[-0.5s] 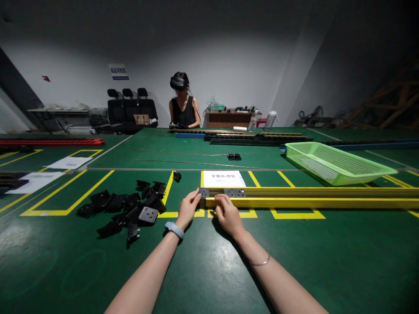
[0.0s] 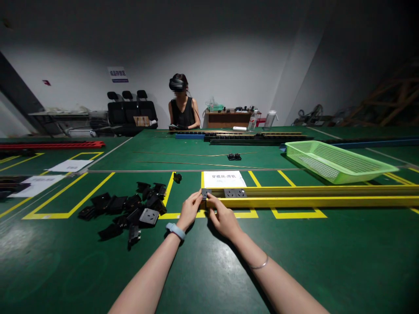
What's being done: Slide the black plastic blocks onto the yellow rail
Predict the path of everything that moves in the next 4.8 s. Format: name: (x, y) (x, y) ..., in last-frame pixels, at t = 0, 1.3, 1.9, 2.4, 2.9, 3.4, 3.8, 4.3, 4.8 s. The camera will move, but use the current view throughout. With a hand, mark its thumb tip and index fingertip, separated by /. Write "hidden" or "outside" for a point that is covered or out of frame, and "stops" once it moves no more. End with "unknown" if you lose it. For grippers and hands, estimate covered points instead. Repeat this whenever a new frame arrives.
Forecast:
long yellow rail: (308, 197) (317, 197) (331, 198) (341, 197) (345, 198) stops
black block with flat holed plate: (206, 194) (218, 192) (220, 192) hidden hidden hidden hidden hidden hidden
wide black block with holed plate: (235, 193) (235, 193) (235, 193) (240, 193) (249, 193) (258, 193) (265, 193) (276, 193) (286, 193)
left hand: (201, 196)/(204, 191) (208, 200)/(213, 195) (209, 207)/(215, 202) (211, 204)/(212, 208) stops
right hand: (212, 211)/(207, 200) (220, 203)/(217, 197) (211, 207)/(207, 204) (212, 206)/(212, 203) (224, 205)/(221, 202) (238, 206)/(233, 203) (245, 204)/(241, 203) (253, 203)/(251, 201) (262, 201)/(260, 201)

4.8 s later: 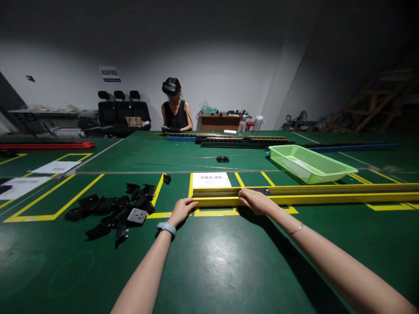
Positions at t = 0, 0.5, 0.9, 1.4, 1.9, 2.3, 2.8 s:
wide black block with holed plate: (263, 192) (261, 193) (240, 193) (247, 193) (257, 192) (267, 193) (278, 192)
left hand: (197, 202)/(197, 208) (193, 202)/(193, 207) (167, 205)/(165, 207) (165, 204)/(164, 206) stops
right hand: (241, 200)/(240, 200) (239, 200)/(238, 199) (215, 201)/(213, 200) (223, 201)/(221, 200) (235, 201)/(233, 201) (246, 200)/(245, 202) (258, 201)/(255, 201)

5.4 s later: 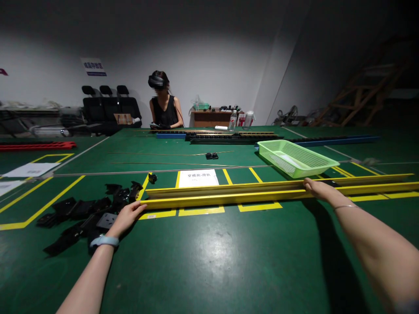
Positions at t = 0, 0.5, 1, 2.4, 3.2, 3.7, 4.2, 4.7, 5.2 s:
long yellow rail: (279, 191) (275, 191) (269, 190) (289, 189) (280, 188) (277, 187) (279, 187) stops
black square plastic block: (153, 178) (153, 178) (153, 178) (153, 181) (186, 191) (188, 191) stops
left hand: (147, 206)/(148, 206) (147, 205)/(148, 205) (148, 205)/(148, 207) (159, 183)/(152, 174) (189, 198)/(187, 186) stops
right hand: (307, 178)/(309, 185) (313, 181)/(314, 184) (305, 180)/(306, 180) (200, 198)/(199, 199) (207, 202)/(203, 196) stops

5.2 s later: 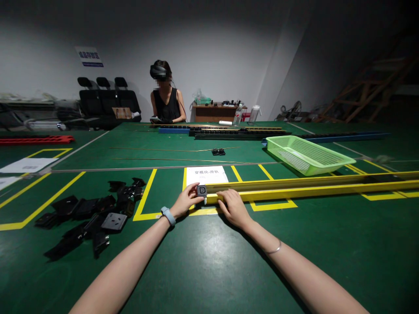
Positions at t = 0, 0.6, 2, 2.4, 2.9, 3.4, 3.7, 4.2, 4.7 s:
long yellow rail: (309, 188) (311, 187) (313, 188) (312, 187) (315, 187) (317, 188) stops
black square plastic block: (202, 190) (206, 190) (216, 189) (220, 189) (228, 187) (232, 187) (233, 187) (237, 187) (244, 186)
left hand: (203, 199)/(201, 184) (203, 199)/(200, 182) (203, 196)/(204, 185) (200, 192)/(203, 187) (195, 186)/(198, 183) (159, 177)/(160, 174) (156, 178)/(152, 172) (158, 185)/(150, 174) (157, 184)/(152, 176)
right hand: (221, 202)/(217, 196) (222, 202)/(217, 195) (217, 212)/(209, 201) (219, 207)/(212, 197) (221, 202)/(220, 193) (223, 199)/(224, 193) (225, 198)/(225, 192) (230, 196)/(229, 191) (235, 194)/(233, 192)

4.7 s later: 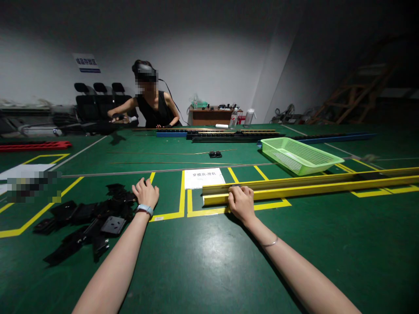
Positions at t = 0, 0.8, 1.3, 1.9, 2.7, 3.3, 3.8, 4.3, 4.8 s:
black square plastic block: (239, 187) (245, 186) hidden hidden hidden (251, 187) stops
black square plastic block: hidden (154, 184) (154, 184) (167, 182) (198, 194) stops
left hand: (156, 187)/(151, 180) (157, 186)/(154, 178) (158, 186)/(153, 177) (174, 185)/(167, 174) (202, 201)/(197, 189) stops
right hand: (231, 194)/(229, 193) (237, 191)/(235, 191) (241, 189)/(240, 191) (247, 188)/(246, 190) (247, 188)/(247, 192) (225, 198)/(223, 196) stops

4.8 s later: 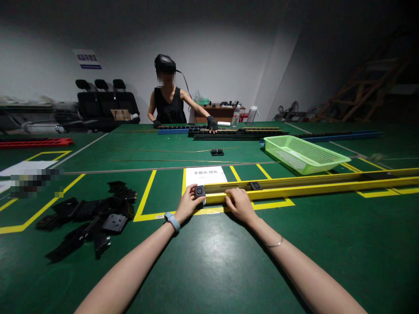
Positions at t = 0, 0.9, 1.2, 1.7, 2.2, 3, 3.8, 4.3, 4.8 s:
black square plastic block: (200, 191) (200, 191) (200, 191) (201, 190) (202, 191) (206, 190) (208, 190) (210, 189) (219, 188)
right hand: (228, 197)/(226, 194) (228, 197)/(226, 195) (228, 197)/(226, 195) (228, 197)/(226, 195) (228, 197)/(226, 194) (228, 197)/(226, 194) (217, 211)/(208, 199) (218, 210)/(210, 198) (221, 204)/(216, 194)

